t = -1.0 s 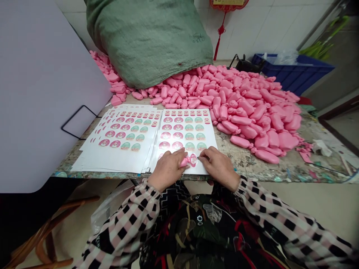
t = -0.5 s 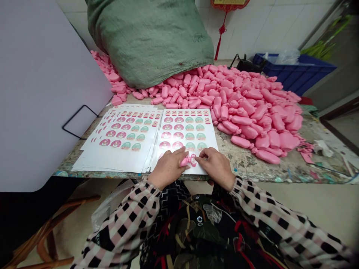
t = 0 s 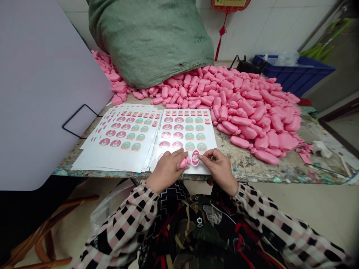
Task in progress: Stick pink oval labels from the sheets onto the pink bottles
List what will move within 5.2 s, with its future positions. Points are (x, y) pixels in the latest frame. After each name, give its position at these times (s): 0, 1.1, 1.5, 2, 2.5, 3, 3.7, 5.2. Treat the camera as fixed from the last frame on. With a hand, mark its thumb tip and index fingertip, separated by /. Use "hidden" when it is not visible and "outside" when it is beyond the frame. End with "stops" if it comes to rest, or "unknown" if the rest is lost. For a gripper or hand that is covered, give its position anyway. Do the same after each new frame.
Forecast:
pink plastic bottle: (184, 163) (189, 164) (189, 165) (147, 194) hidden hidden hidden hidden
pink oval label: (195, 158) (190, 165) (191, 164) (143, 192) hidden hidden hidden hidden
pink plastic bottle: (240, 142) (240, 142) (240, 142) (238, 141) (222, 143) (173, 187) (173, 160) (173, 162)
left hand: (188, 167)/(190, 155) (180, 149)/(195, 152) (199, 164)/(194, 155) (150, 184)/(154, 181) (135, 201)/(137, 196) (184, 193)/(185, 184) (177, 162)/(175, 161) (177, 163)/(176, 159)
right hand: (201, 156)/(203, 160) (196, 161)/(199, 164) (199, 165)/(198, 167) (240, 147)/(237, 138) (226, 150)/(224, 140) (190, 169)/(186, 169) (189, 153)/(189, 153) (188, 153)/(189, 153)

